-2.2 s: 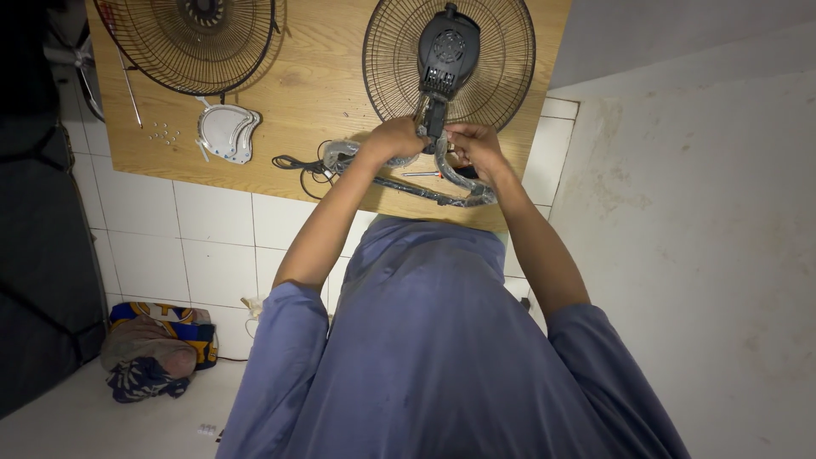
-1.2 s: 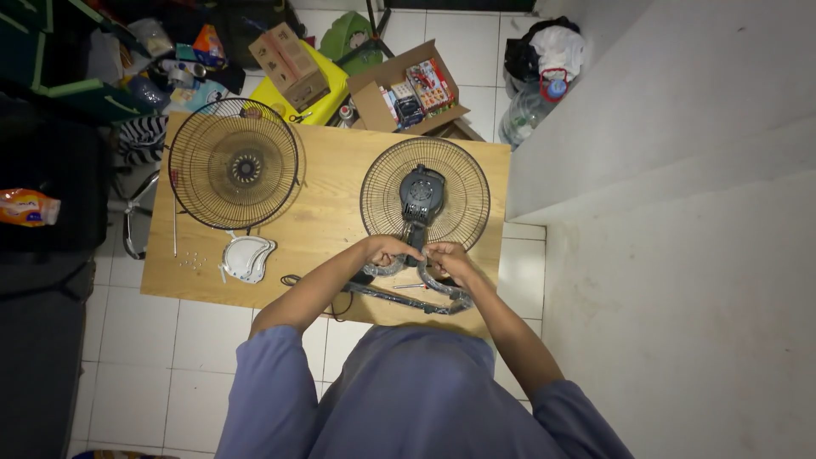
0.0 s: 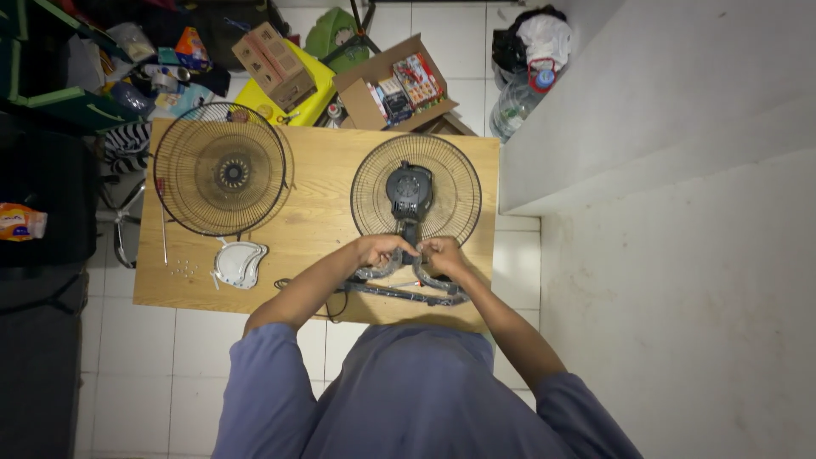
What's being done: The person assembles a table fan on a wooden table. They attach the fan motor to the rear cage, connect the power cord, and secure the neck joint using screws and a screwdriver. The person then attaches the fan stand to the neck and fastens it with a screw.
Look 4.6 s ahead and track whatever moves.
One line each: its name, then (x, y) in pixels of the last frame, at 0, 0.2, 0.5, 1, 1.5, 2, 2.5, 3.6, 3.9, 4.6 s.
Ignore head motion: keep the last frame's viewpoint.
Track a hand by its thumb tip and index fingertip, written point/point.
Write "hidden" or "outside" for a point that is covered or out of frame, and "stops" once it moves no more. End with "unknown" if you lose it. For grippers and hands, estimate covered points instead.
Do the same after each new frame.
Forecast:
plastic-wrapped tubular fan stand: (405, 283) (408, 288) (411, 288) (412, 290) (413, 291) (414, 291) (416, 291) stops
left hand: (417, 255)/(404, 258) (417, 259)/(404, 261) (420, 263)/(409, 266) (421, 267)/(413, 267) (423, 268)/(412, 268) (425, 266)/(415, 271) (426, 265)/(415, 274) (420, 275)/(405, 281) (424, 277)/(410, 282) (427, 278)/(414, 284)
right hand: (422, 248)/(418, 248) (423, 252)/(419, 254) (424, 255)/(422, 258) (426, 254)/(424, 258) (426, 255)/(425, 258) (427, 251)/(426, 256) (433, 250)/(428, 259) (436, 259)/(430, 261) stops

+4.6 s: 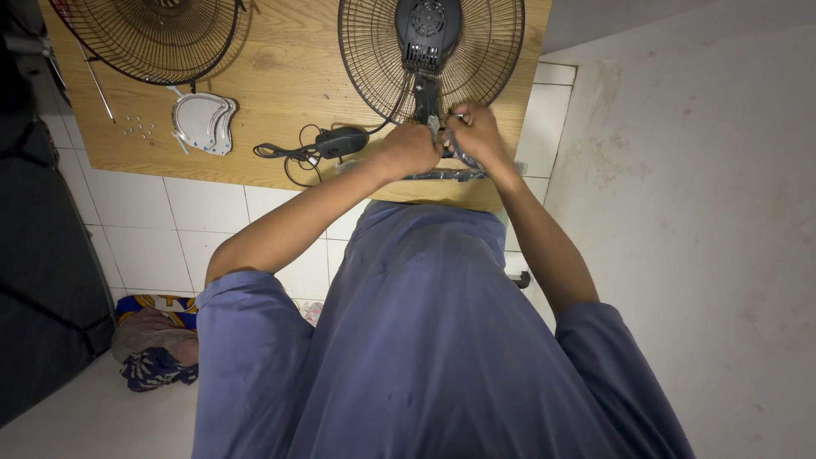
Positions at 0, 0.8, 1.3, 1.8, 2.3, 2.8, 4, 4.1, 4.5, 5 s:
left hand: (441, 144)/(424, 150) (411, 131)/(404, 108) (423, 139)/(411, 117) (422, 135)/(416, 138) (426, 140)/(414, 145) (428, 144)/(426, 142) (446, 105)/(432, 116) (445, 106)/(431, 118) (440, 101)/(434, 115) (431, 94)/(427, 107)

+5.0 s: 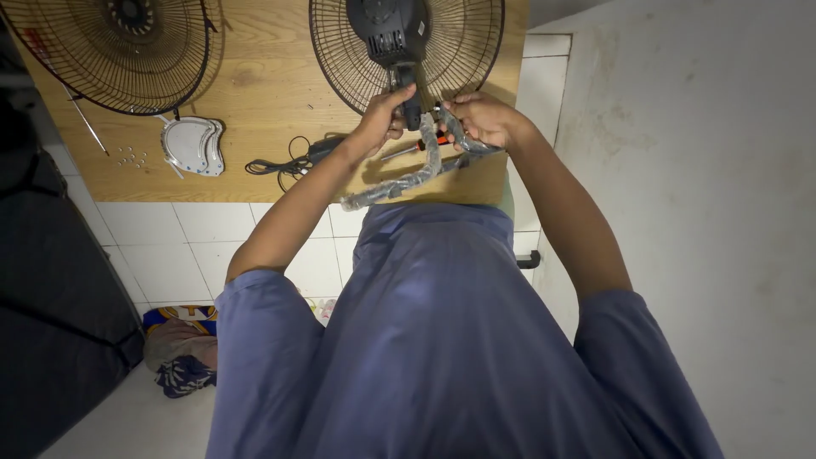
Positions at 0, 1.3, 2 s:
left hand: (412, 87)/(410, 101) (418, 87)/(430, 106) (414, 95)/(428, 109)
right hand: (447, 104)/(445, 114) (441, 89)/(437, 102) (436, 92)/(432, 107)

